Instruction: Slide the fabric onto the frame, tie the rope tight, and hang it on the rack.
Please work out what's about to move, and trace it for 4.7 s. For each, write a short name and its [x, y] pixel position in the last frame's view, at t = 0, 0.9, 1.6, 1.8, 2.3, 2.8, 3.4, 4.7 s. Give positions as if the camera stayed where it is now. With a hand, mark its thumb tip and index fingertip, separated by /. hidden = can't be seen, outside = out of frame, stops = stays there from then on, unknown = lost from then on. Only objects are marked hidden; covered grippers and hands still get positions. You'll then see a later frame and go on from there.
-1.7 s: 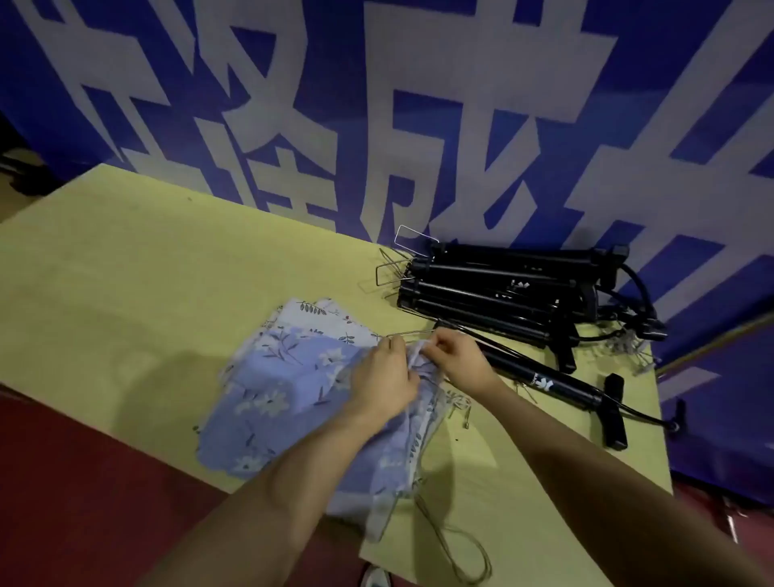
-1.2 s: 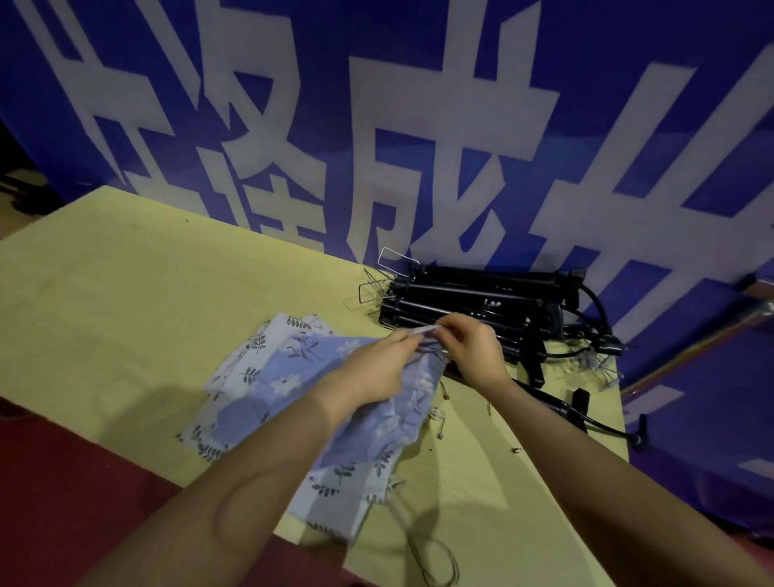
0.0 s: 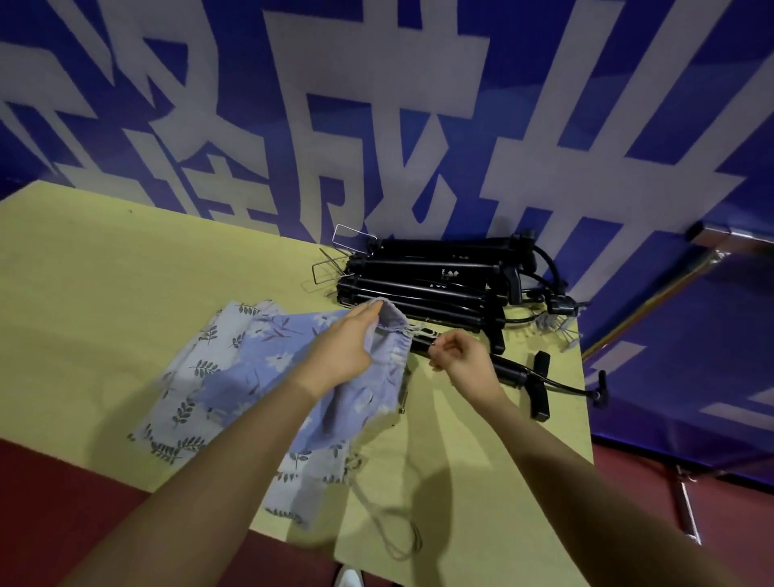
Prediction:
blue floral drawstring bag: [317, 378] [313, 339] [337, 354] [340, 348] [340, 352] [339, 364] [313, 385] [320, 372]
black hand air pump: [498, 367] [498, 367] [469, 355] [470, 353] [480, 331] [502, 314] [462, 329] [400, 208]
left hand: [362, 347]/[379, 294] [299, 271]/[313, 216] [343, 300]/[348, 269] [336, 295]/[343, 262] [341, 299]/[345, 261] [366, 319]/[369, 262] [361, 337]/[373, 256] [367, 281]/[339, 278]
right hand: [434, 351]/[436, 349] [360, 295]/[346, 278] [416, 349]/[423, 324] [419, 344]/[424, 319] [436, 318]/[454, 288] [463, 304]/[481, 273] [408, 339]/[389, 299] [375, 319]/[386, 317]

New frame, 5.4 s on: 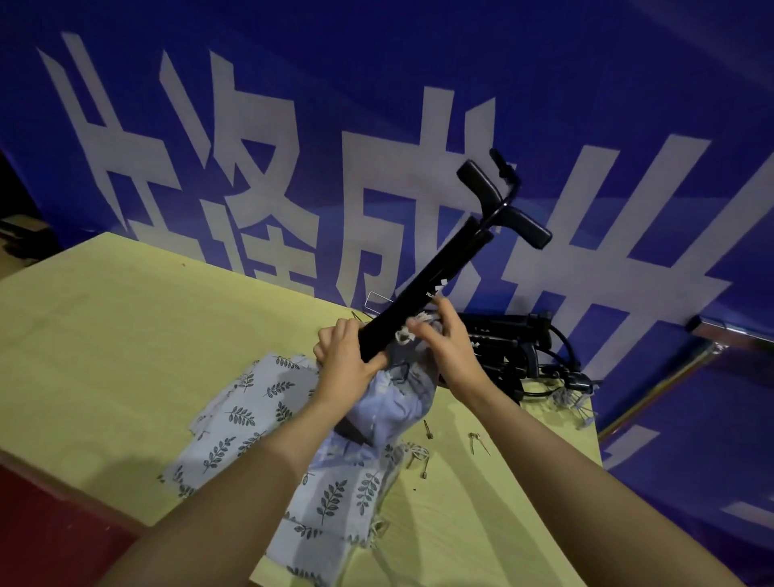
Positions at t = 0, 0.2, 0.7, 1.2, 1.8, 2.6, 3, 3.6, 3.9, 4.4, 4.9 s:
blue floral drawstring bag: [387, 405] [383, 403] [380, 402] [383, 388] [393, 398] [392, 402] [409, 370] [408, 368] [404, 373] stops
black hand air pump: [421, 290] [426, 311] [424, 308] [402, 289] [382, 302] [379, 324] [397, 294] [404, 298] [402, 302] [407, 298] [411, 294]
left hand: [385, 348]/[366, 330] [379, 366]/[372, 329] [379, 348]/[396, 306] [395, 326]/[380, 312] [395, 312]/[375, 309] [399, 303]/[405, 242] [419, 250]/[428, 206] [429, 311]/[410, 274] [449, 267]/[416, 276] [430, 269]/[421, 268] [458, 264]/[424, 276]
right hand: [405, 319]/[409, 302] [418, 307]/[418, 311] [399, 318]/[409, 317] [429, 331]/[422, 316] [441, 327]/[423, 324] [439, 290]/[437, 298] [459, 216]/[458, 230] [453, 187]/[447, 235] [432, 178]/[424, 221] [429, 197]/[452, 213] [466, 164]/[475, 211]

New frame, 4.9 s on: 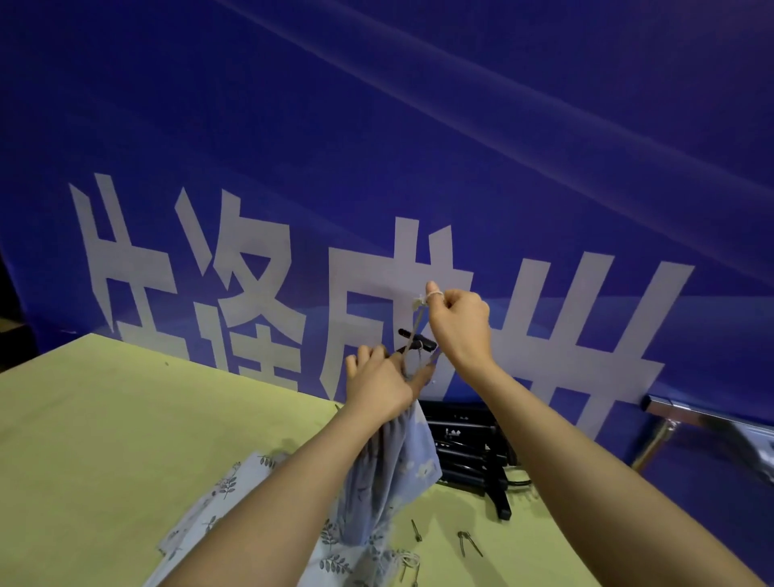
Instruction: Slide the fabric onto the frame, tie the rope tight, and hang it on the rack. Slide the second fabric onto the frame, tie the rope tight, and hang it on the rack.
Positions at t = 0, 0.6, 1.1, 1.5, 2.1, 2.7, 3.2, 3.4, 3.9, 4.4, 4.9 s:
blue floral drawstring bag: [389, 466] [399, 468] [433, 447] [561, 482] outside outside outside outside [664, 582] stops
black hand air pump: [393, 387] [394, 389] [440, 359] [597, 380] outside outside [719, 570] [709, 569] [701, 554] stops
left hand: [432, 358]/[404, 370] [415, 370]/[394, 369] [491, 336]/[447, 334] [690, 358]/[603, 355] outside outside [759, 487]/outside [757, 496]/[766, 511] [704, 506]/[725, 515] [563, 511]/[570, 523] [385, 538]/[392, 539]
right hand: [430, 281]/[440, 317] [429, 283]/[442, 317] [530, 249]/[539, 293] outside outside outside outside outside [769, 522]/[771, 537] [613, 524]/[610, 535] [433, 530]/[425, 536]

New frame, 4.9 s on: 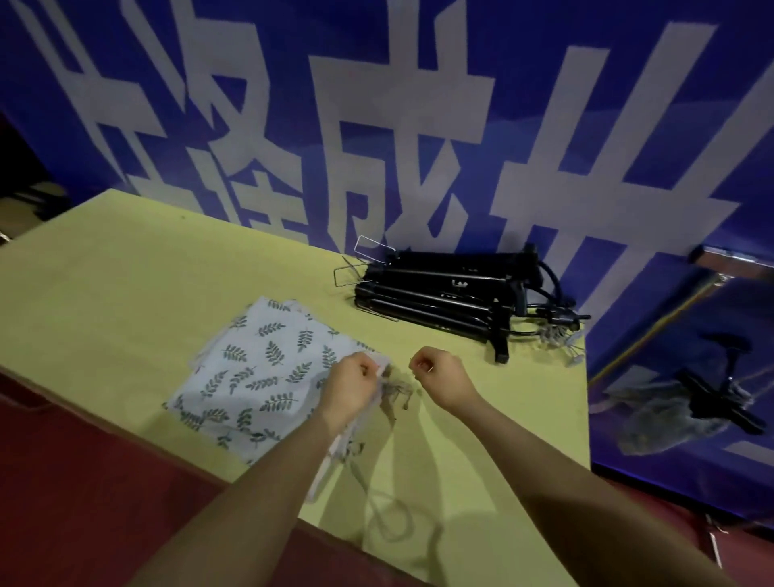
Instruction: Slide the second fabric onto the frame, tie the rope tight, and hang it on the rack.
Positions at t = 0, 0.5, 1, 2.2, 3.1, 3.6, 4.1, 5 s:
white leaf-print drawstring bag: [272, 381] [272, 373] [300, 341] [298, 353] [315, 338] [326, 329] [349, 314] [350, 314]
left hand: [371, 369]/[379, 370] [366, 372]/[359, 372] [359, 338]/[376, 317] [360, 359]/[387, 319] [342, 302]/[360, 256] [344, 286]/[359, 250] [370, 273]/[381, 261] [366, 269]/[376, 257]
right hand: [420, 366]/[412, 370] [374, 367]/[366, 361] [391, 308]/[388, 312] [413, 399]/[409, 393] [372, 311]/[370, 311] [383, 286]/[382, 284] [437, 261]/[445, 247] [441, 266]/[442, 250]

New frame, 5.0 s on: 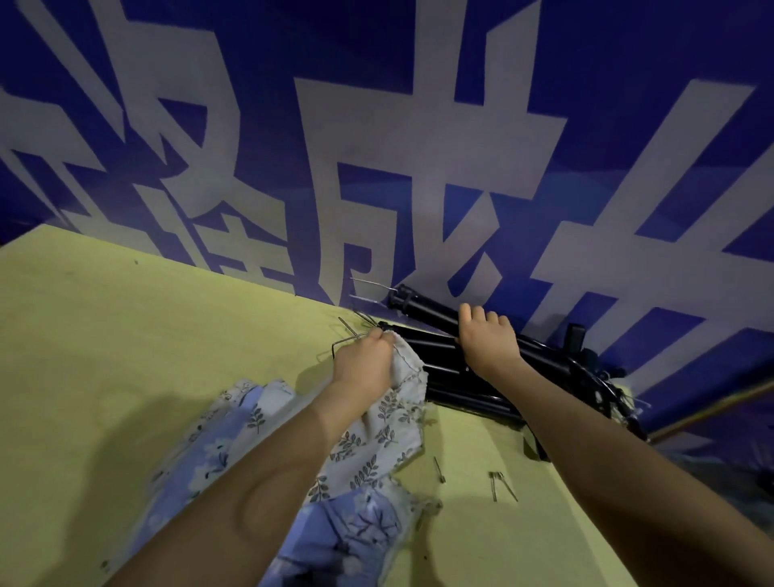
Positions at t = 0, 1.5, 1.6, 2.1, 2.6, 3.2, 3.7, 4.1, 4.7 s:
white leaf-print drawstring bag: [363, 430] [324, 472] [318, 475] [347, 466] [366, 470] [345, 492] [352, 493] [340, 497] [364, 488]
black hand air pump: [496, 339] [511, 409] [504, 411] [477, 401] [483, 407] [481, 363] [430, 327] [431, 349] [419, 316]
left hand: [376, 354]/[388, 332] [376, 400]/[370, 317] [371, 400]/[367, 312] [407, 408]/[389, 358] [409, 412]/[388, 364] [394, 424]/[363, 399] [371, 411]/[343, 389] [353, 434]/[378, 359] [400, 369]/[375, 345]
right hand: [467, 338]/[467, 317] [474, 412]/[478, 364] [466, 416]/[460, 361] [450, 418]/[424, 367] [435, 430]/[446, 395] [408, 438]/[406, 439] [405, 367]/[405, 344] [397, 374]/[406, 368] [427, 386]/[435, 387]

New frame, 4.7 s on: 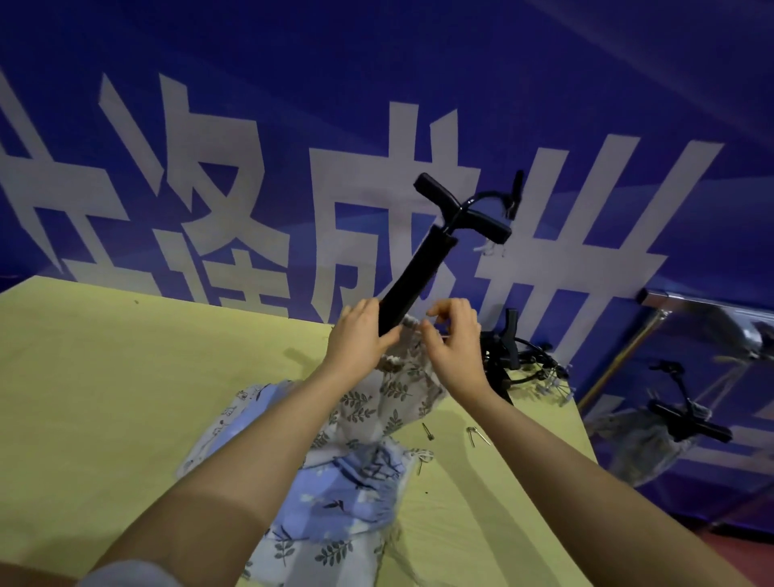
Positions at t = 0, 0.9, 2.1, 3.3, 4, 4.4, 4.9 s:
white leaf-print drawstring bag: [385, 399] [369, 392] [368, 382] [349, 407] [358, 378] [388, 381] [454, 401]
black hand air pump: [409, 284] [374, 291] [369, 287] [365, 323] [390, 289] [394, 276] [407, 271]
left hand: [400, 319]/[380, 309] [374, 322]/[354, 312] [370, 317]/[353, 311] [382, 301]/[378, 272] [370, 277]/[372, 272] [382, 273]/[390, 258] [443, 246]/[444, 250]
right hand: [421, 317]/[426, 319] [393, 331]/[393, 338] [396, 294]/[392, 277] [366, 342]/[367, 341] [380, 232]/[407, 260] [403, 181]/[431, 219] [456, 152]/[483, 196]

